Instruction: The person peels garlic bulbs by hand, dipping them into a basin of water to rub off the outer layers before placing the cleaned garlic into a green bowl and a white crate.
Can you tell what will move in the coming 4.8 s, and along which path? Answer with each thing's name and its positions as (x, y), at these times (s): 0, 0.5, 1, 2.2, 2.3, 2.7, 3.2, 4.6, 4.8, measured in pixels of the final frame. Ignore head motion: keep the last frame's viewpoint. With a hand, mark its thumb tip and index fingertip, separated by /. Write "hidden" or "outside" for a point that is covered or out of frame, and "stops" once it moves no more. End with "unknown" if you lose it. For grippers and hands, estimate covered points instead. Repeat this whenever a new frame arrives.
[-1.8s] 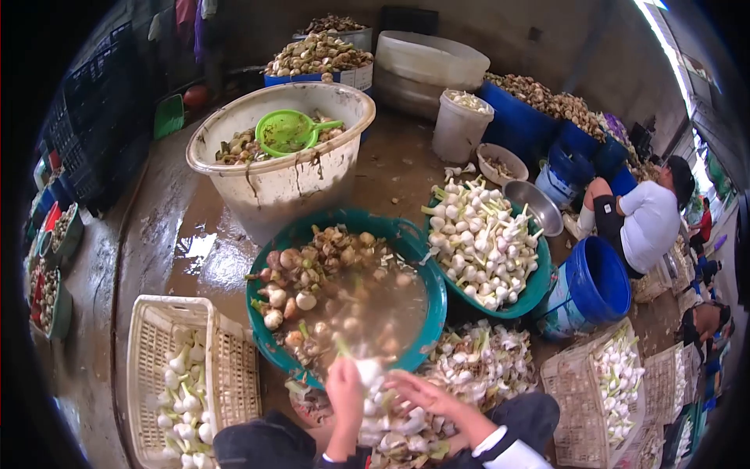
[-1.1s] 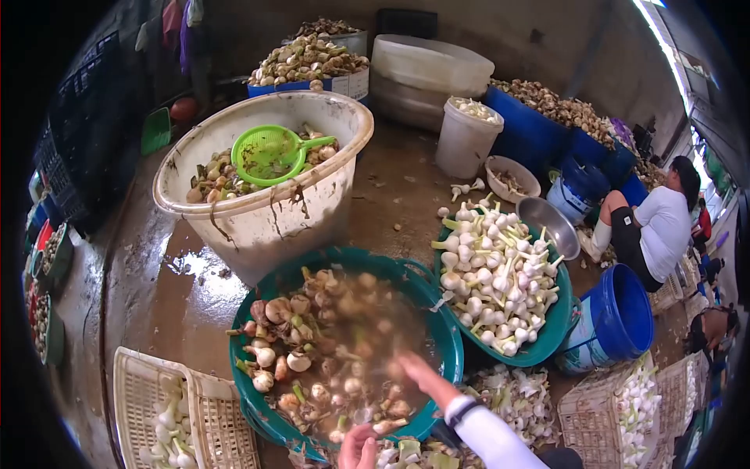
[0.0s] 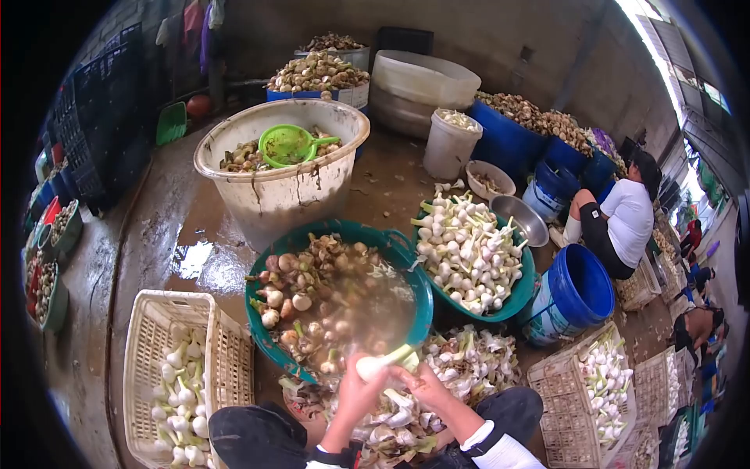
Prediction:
garlic bulb: (373, 368) (375, 365) (340, 359) hidden hidden hidden hidden hidden hidden
garlic bulb: hidden hidden hidden (365, 352) (371, 356) (370, 366) (369, 361) (162, 399) hidden
left hand: (374, 366)/(368, 352) (360, 355)/(372, 353) (325, 350)/(333, 345) (380, 368)/(369, 337) (383, 374)/(373, 341) (377, 369)/(351, 333) (359, 348)/(362, 348) (270, 330)/(285, 312) (350, 333)/(351, 323)
right hand: (393, 369)/(389, 362) (417, 344)/(403, 346) (420, 401)/(422, 393) (374, 356)/(378, 345) (380, 362)/(383, 351) (383, 359)/(371, 349) (380, 358)/(380, 340) (397, 315)/(396, 319) (373, 294)/(378, 298)

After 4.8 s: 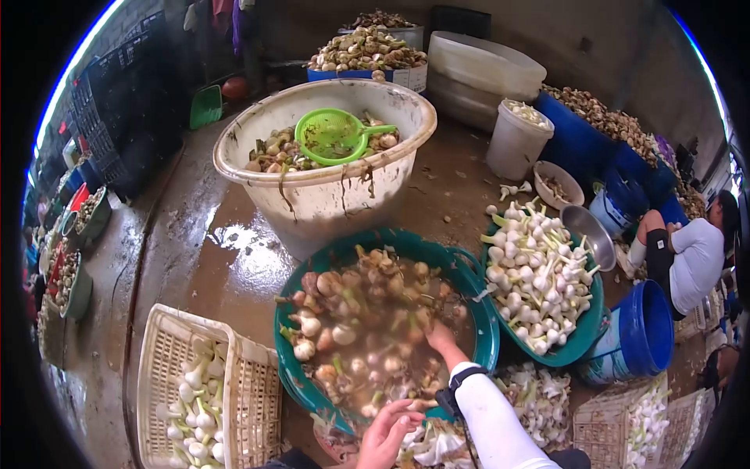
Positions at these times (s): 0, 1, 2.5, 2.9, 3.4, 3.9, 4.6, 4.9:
garlic bulb: hidden (436, 455) (401, 437) (247, 435) hidden hidden hidden hidden
garlic bulb: hidden hidden hidden hidden (435, 370) (437, 457) (416, 467) outside
left hand: (405, 418)/(407, 400) outside/(428, 438) (379, 425)/(395, 419) (243, 430)/(249, 409) (412, 412)/(392, 387) (447, 465)/(443, 443) outside/(417, 443) outside/(417, 446)
right hand: (430, 327)/(434, 331) (470, 459)/(466, 437) (449, 468)/(461, 449) (455, 433)/(453, 424) (438, 367)/(437, 353) (450, 456)/(447, 442) (449, 468)/(437, 462) outside/(455, 461)

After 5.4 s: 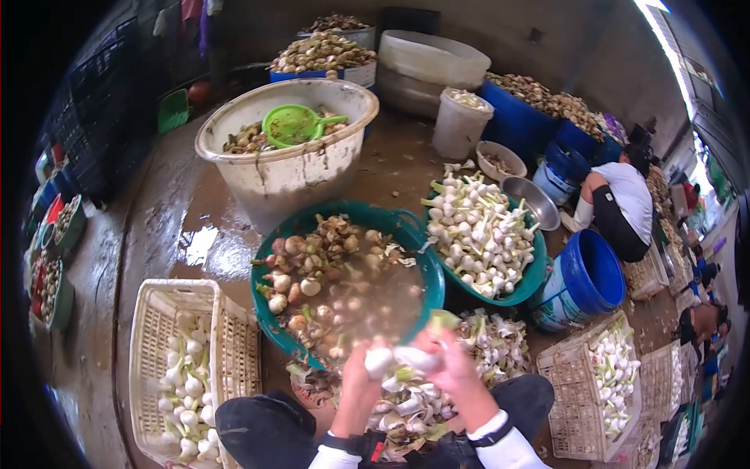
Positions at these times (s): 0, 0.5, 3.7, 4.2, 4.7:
garlic bulb: (379, 361) (314, 344) hidden hidden hidden
garlic bulb: hidden hidden hidden (412, 362) (481, 256)
left hand: (363, 342)/(371, 340) (289, 336)/(300, 322) unknown
right hand: (447, 323)/(441, 342) (381, 356)/(378, 352) unknown

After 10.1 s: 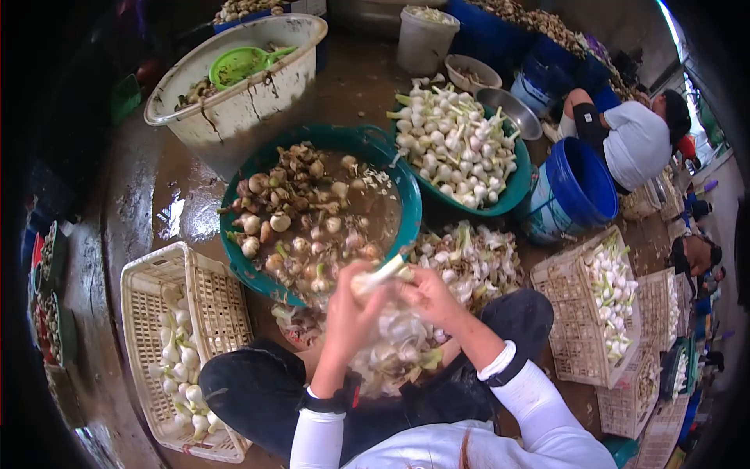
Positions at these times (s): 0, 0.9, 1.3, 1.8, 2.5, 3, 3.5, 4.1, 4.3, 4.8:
garlic bulb: (368, 283) (342, 271) hidden hidden hidden hidden hidden hidden hidden hidden
garlic bulb: hidden hidden hidden (349, 207) (372, 274) (355, 281) (365, 288) hidden hidden hidden
left hand: (373, 281)/(367, 261) (327, 260)/(344, 259) (345, 262)/(341, 252) (347, 257)/(329, 235) (388, 294)/(362, 248) (331, 267)/(356, 261) (342, 270)/(351, 263) (270, 256)/(289, 237) (289, 247)/(294, 236) (358, 274)/(335, 237)
right hand: (392, 281)/(382, 276) (417, 289)/(410, 272) (396, 181)/(396, 173) (363, 217)/(367, 209) (401, 259)/(382, 254) (385, 272)/(375, 268) (418, 240)/(412, 248) (342, 200)/(341, 196) (338, 215)/(342, 211) (350, 247)/(356, 254)

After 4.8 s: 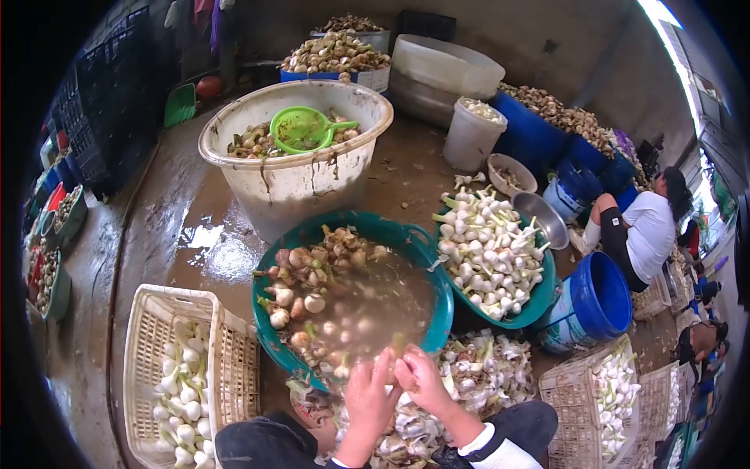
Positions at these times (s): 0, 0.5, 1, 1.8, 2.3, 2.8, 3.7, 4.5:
garlic bulb: (391, 365) (397, 393) (383, 384) (457, 277) hidden hidden hidden hidden
garlic bulb: hidden hidden hidden hidden (386, 348) (408, 397) (399, 392) (404, 380)
left hand: (398, 384)/(387, 352) (387, 391)/(390, 359) (390, 380)/(388, 373) (391, 366)/(374, 345) (393, 362)/(378, 339) (419, 407)/(409, 374) (401, 387)/(390, 376) (381, 379)/(388, 370)
right hand: (397, 362)/(401, 367) (408, 391)/(396, 388) (414, 387)/(404, 375) (445, 288)/(441, 279) (391, 337)/(385, 335) (427, 396)/(424, 386) (426, 398)/(418, 386) (413, 391)/(417, 359)

